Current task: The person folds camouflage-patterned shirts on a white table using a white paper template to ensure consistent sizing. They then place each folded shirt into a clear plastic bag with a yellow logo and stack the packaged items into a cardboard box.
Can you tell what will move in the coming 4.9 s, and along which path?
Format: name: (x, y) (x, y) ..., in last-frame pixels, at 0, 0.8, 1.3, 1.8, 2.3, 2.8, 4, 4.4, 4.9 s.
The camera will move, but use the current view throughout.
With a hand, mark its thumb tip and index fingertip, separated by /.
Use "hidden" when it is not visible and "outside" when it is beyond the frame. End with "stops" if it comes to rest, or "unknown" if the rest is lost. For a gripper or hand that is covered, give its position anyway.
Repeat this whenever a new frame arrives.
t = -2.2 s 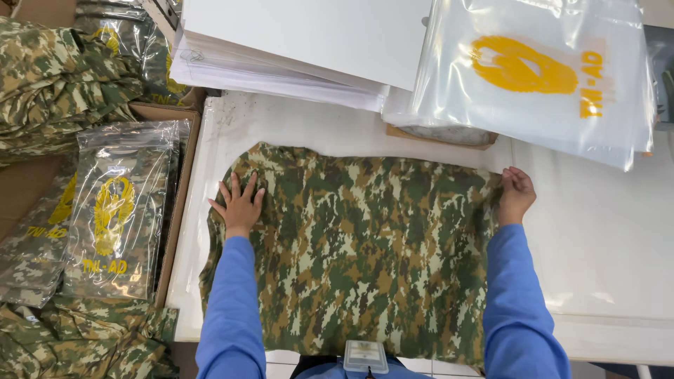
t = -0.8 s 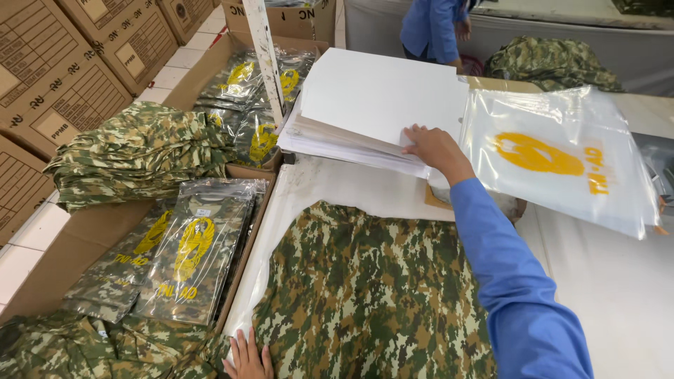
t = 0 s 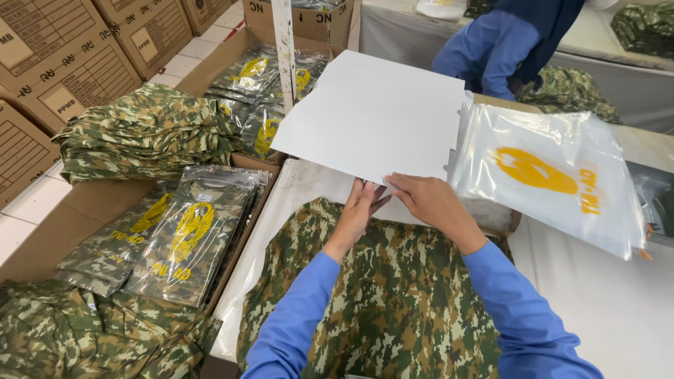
camouflage shirt: (384, 300) (384, 300) (384, 300) (384, 300) (384, 300) (384, 300) (405, 185) (406, 192) (394, 217)
white paper template: (374, 118) (383, 109) (383, 121) (424, 190) (401, 301) (333, 298) (308, 321) stops
left hand: (369, 192)/(361, 175) (396, 175)/(372, 153) (388, 180)/(373, 164) (360, 151)/(371, 156) (325, 303)/(327, 272) (237, 346)/(232, 323) (286, 230)/(286, 226) (293, 223)/(292, 221) (263, 286)/(276, 280)
right hand: (396, 195)/(390, 184) (398, 178)/(395, 169) (420, 172)/(403, 155) (471, 248)/(457, 237) (462, 335)/(482, 332) (386, 324)/(392, 323) (445, 267)/(453, 263) (486, 265)/(485, 257) (484, 315)/(499, 317)

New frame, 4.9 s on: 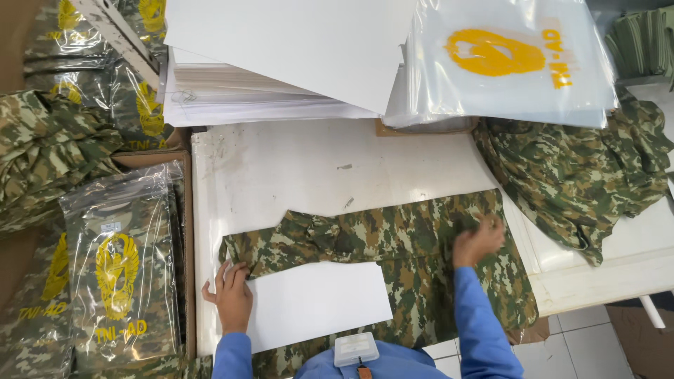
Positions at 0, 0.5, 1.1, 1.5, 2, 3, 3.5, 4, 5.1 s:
camouflage shirt: (388, 268) (403, 293) (394, 298) (412, 321) (416, 336) (377, 319) (373, 312) (372, 308) (364, 300)
left hand: (239, 290)/(249, 278) (242, 287)/(252, 282) (295, 359)/(278, 351) outside (291, 346)/(289, 335) (264, 332)/(255, 330) (271, 315)/(267, 307) (268, 330)/(255, 327) (272, 322)/(261, 321)
right hand: (471, 227)/(485, 222) (352, 291)/(347, 287) (529, 319)/(533, 314) (539, 336)/(540, 337) (547, 295)/(547, 283) (304, 272)/(297, 264) (280, 306)/(283, 300) (314, 236)/(308, 235) (422, 119)/(421, 114)

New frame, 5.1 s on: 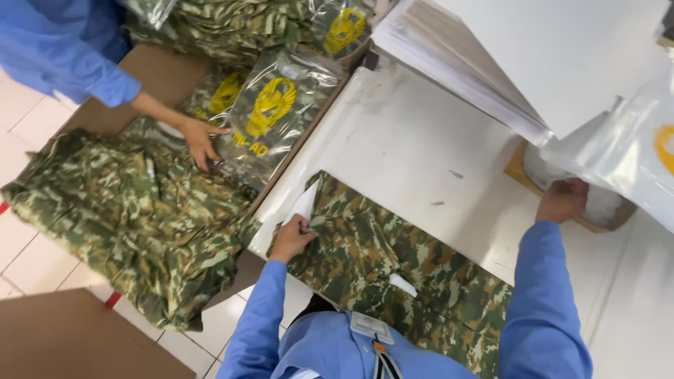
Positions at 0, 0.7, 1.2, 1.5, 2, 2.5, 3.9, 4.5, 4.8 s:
camouflage shirt: (405, 276) (409, 274) (415, 273) (412, 275) (397, 274) (395, 275) (330, 257) (332, 253) (344, 246)
white paper template: (304, 204) (304, 204) (304, 204) (304, 204) (304, 204) (304, 204) (317, 182) (316, 179) (334, 174)
small clear plastic clip: hidden (309, 237) (310, 231) (306, 225) (300, 215) (300, 215) hidden hidden hidden
left hand: (312, 243)/(305, 236) (312, 247)/(305, 241) (312, 245)/(302, 240) (313, 243)/(304, 240) (295, 228)/(289, 221) (381, 287)/(390, 273) (291, 213)/(277, 209) (289, 208)/(269, 201) (308, 190)/(288, 180)
right hand: (562, 184)/(565, 179) (319, 240)/(316, 238) (319, 239)/(314, 236) (320, 247)/(317, 237) (383, 278)/(382, 255) (541, 378)/(530, 345) (370, 212)/(377, 208) (353, 194)/(357, 188) (380, 197)/(380, 186)

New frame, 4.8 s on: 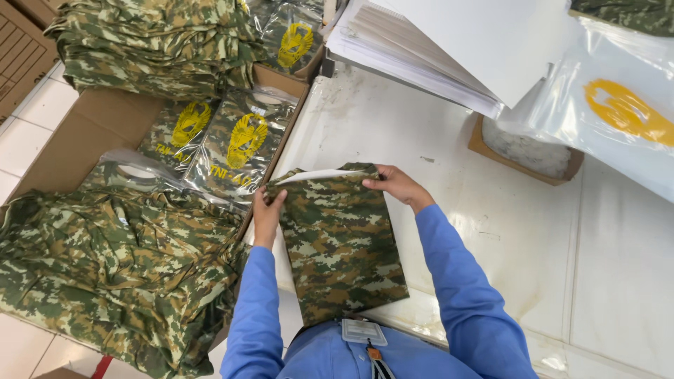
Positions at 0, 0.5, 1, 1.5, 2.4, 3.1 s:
camouflage shirt: (339, 242) (381, 152) (382, 216) stops
white paper template: (316, 175) (389, 219) (392, 288) hidden hidden hidden
clear plastic bag with yellow logo: (623, 111) (623, 111) (623, 111) (641, 112) (429, 191) (381, 231)
left hand: (293, 195)/(271, 191) (330, 214)/(338, 207) (338, 290)/(345, 281) (341, 274)/(338, 260) (403, 282)/(406, 261) (399, 284)/(399, 252)
right hand: (364, 187)/(361, 178) (437, 220)/(427, 214) (502, 219)/(492, 210) (571, 144)/(569, 139) (434, 250)/(427, 244) (458, 280)/(452, 278)

